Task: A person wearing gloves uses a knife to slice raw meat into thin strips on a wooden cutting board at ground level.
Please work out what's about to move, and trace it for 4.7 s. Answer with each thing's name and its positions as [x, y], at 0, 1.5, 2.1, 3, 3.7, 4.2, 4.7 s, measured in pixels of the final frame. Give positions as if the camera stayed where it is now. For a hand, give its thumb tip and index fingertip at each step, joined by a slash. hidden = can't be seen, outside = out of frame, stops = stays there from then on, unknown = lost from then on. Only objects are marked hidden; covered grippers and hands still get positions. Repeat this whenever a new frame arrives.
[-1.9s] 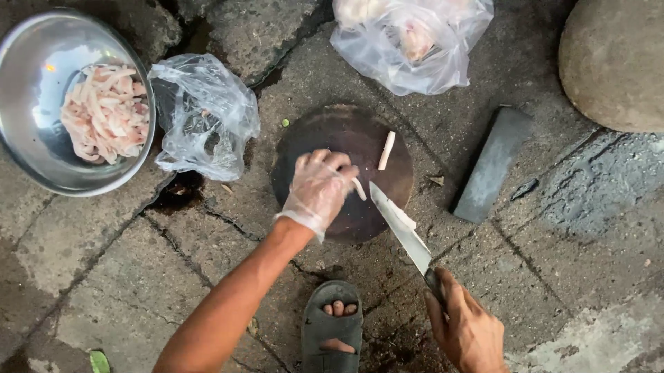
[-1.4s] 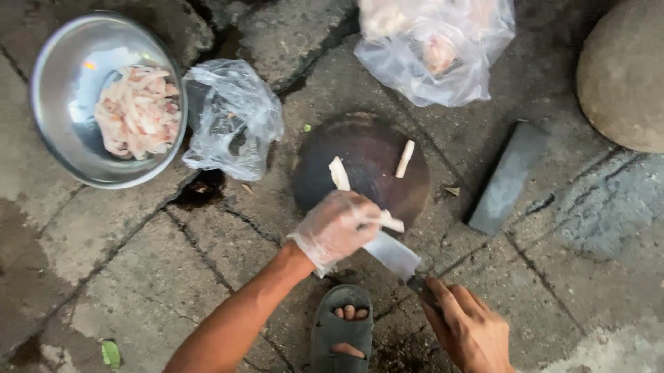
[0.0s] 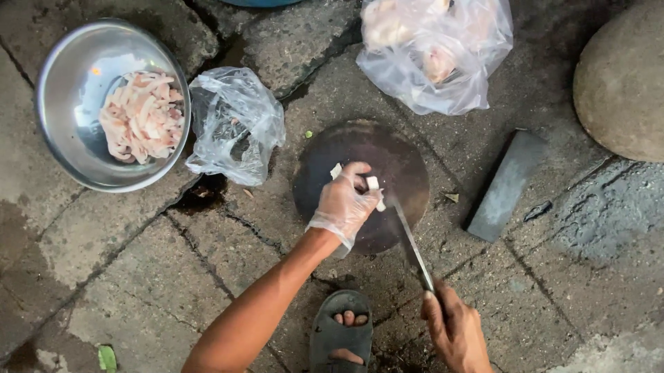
kitchen knife with dark handle: [417, 257] [394, 242] [396, 241] [399, 246] [423, 272] [389, 260] [402, 242]
narrow stick of pale meat: [375, 192] [374, 191] [374, 194] [377, 199] [373, 197] [352, 185] hidden
left hand: [378, 193]/[371, 171] [374, 207]/[375, 200] [373, 205]/[372, 198] [365, 200]/[370, 205] [352, 182]/[351, 171] [356, 196]/[352, 178] [205, 147]/[195, 139]
right hand: [426, 297]/[422, 291] [406, 301]/[410, 264] [410, 301]/[409, 259] [415, 305]/[415, 264] [440, 314]/[444, 291] [410, 298]/[410, 324] [422, 292]/[410, 278]

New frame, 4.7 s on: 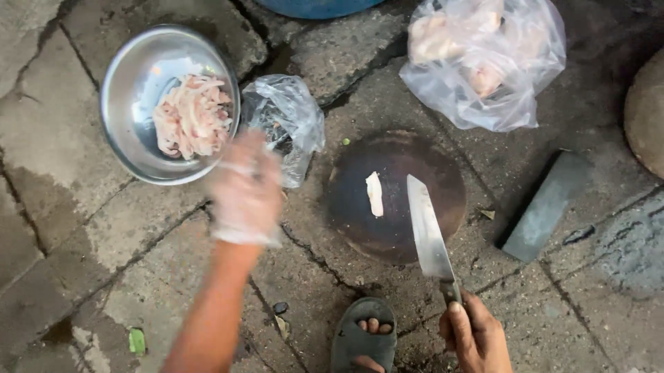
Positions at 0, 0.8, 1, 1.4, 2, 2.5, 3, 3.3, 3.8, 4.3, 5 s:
kitchen knife with dark handle: [435, 254] [445, 261] [442, 262] [433, 264] [421, 245] [415, 243] [417, 238] [416, 230] [417, 227] [424, 237] [420, 236]
flat piece of pale meat: [375, 194] [394, 209] [398, 199] [400, 193] [398, 187] [397, 186] [397, 186] [396, 184] [398, 190] stops
left hand: [261, 147]/[253, 139] [396, 218]/[400, 192] [397, 194]/[399, 187] [406, 177]/[403, 174] [398, 200]/[399, 186] [396, 199]/[395, 183] [395, 199]/[393, 185] [398, 197]/[391, 186] [397, 197]/[393, 186] [396, 202]/[396, 193] [393, 197]/[394, 192]
right hand: [454, 306]/[441, 291] [455, 311]/[446, 306] [450, 309]/[451, 302] [447, 325]/[460, 296] [427, 297]/[434, 261] [421, 298]/[426, 260] [425, 294]/[428, 255] [428, 284]/[428, 244] [435, 284]/[428, 242] [439, 292]/[440, 255] [436, 291]/[436, 255]

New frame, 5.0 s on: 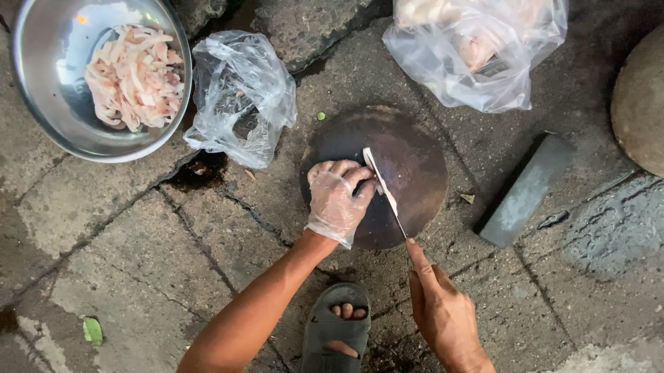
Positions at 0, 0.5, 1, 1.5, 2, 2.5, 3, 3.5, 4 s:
kitchen knife with dark handle: [398, 222] [398, 223] [391, 205] [392, 205] [430, 255] [414, 222] [419, 226] [409, 245] [413, 244]
flat piece of pale meat: [376, 173] [376, 174] [375, 169] [376, 175] [376, 172] [386, 192] [382, 200] [116, 83] hidden
left hand: [371, 181]/[373, 175] [371, 179]/[372, 174] [366, 180]/[371, 179] [369, 178]/[372, 176] [383, 178]/[366, 154] [391, 203]/[388, 174] [365, 196]/[384, 195] [100, 88]/[69, 64] [238, 107]/[246, 98]
right hand: [412, 278]/[414, 242] [409, 278]/[410, 239] [408, 260]/[403, 219] [408, 252]/[403, 218] [447, 310]/[459, 277] [430, 253]/[435, 227] [453, 258]/[447, 235] [436, 285]/[443, 262] [435, 289]/[444, 264]

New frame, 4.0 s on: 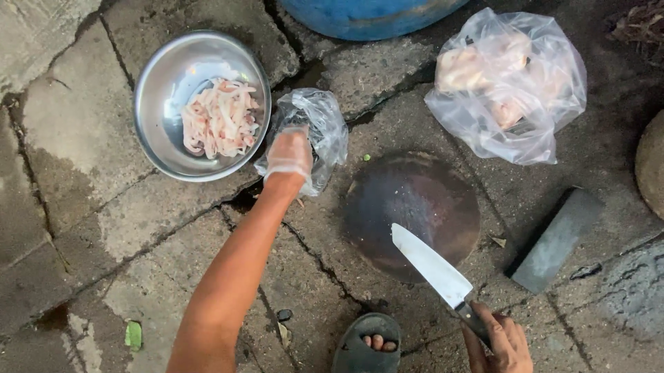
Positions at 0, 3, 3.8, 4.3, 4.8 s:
kitchen knife with dark handle: [444, 280] hidden [605, 175] [613, 203] [605, 212]
large clear plastic bag of meat: [506, 85] [530, 67] [506, 93] [502, 84] [565, 67]
small crumpled clear plastic bag: [309, 135] [384, 74] stops
left hand: [300, 145]/[306, 138] [571, 16]/[579, 14] [474, 119]/[466, 112] [546, 15]/[577, 0] [555, 15]/[564, 23]

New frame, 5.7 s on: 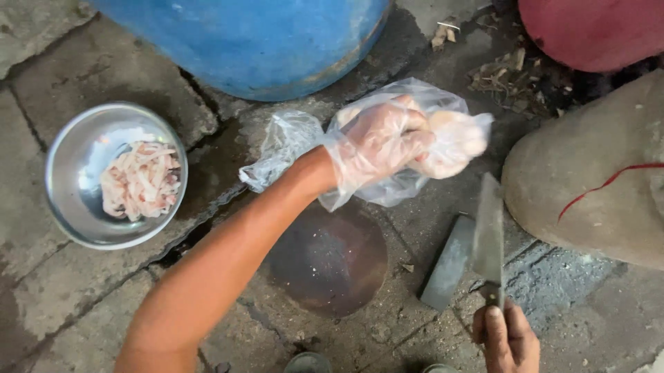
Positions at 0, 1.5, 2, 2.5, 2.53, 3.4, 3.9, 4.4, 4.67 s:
kitchen knife with dark handle: [490, 254] [397, 253] [364, 193] [314, 148] [315, 147] [320, 168] [325, 172] [321, 173] [326, 158]
plastic-wrapped chunk of raw meat: [448, 143] [283, 169] [294, 171] [295, 171] [295, 171] [303, 172] [303, 172] [298, 176] [303, 174]
left hand: [430, 137]/[408, 161] [267, 168]/[268, 173] [284, 174]/[306, 160] [299, 166]/[308, 160] [300, 166]/[309, 162] [300, 187]/[299, 176] [306, 183]/[311, 174] [304, 164]/[306, 159] [298, 196]/[297, 184]
right hand: [494, 308]/[477, 301] [418, 295]/[412, 298] [359, 237]/[367, 241] [312, 191]/[325, 187] [314, 189]/[326, 190] [320, 182]/[324, 183] [323, 188]/[325, 188] [328, 195]/[330, 195] [332, 190]/[332, 188]

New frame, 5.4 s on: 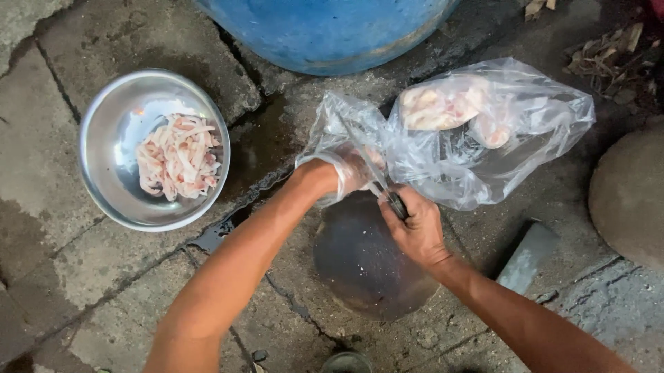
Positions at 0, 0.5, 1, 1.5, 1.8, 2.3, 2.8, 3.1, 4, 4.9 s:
kitchen knife with dark handle: [370, 166] [373, 177] [388, 131] [374, 116] [397, 114] [381, 116] [392, 108] [389, 108] [440, 71] [560, 343]
plastic-wrapped chunk of raw meat: [365, 166] [360, 160] [360, 164] [369, 166] [366, 162] [359, 161] [370, 160] [359, 153] [353, 145] [363, 149]
left hand: [378, 174]/[377, 168] [373, 152]/[377, 149] [334, 126]/[332, 118] [365, 167]/[365, 161] [350, 160]/[355, 155] [337, 151]/[342, 147] [372, 158]/[371, 142] [347, 151]/[343, 152] [330, 133]/[327, 128] [345, 173]/[359, 175]
right hand: [384, 202]/[386, 199] [378, 203]/[379, 201] [385, 181]/[385, 179] [381, 157]/[379, 156] [384, 166]/[393, 163] [383, 160]/[393, 159] [384, 161]/[392, 158] [399, 158]/[404, 160] [412, 139]/[417, 143] [554, 372]/outside

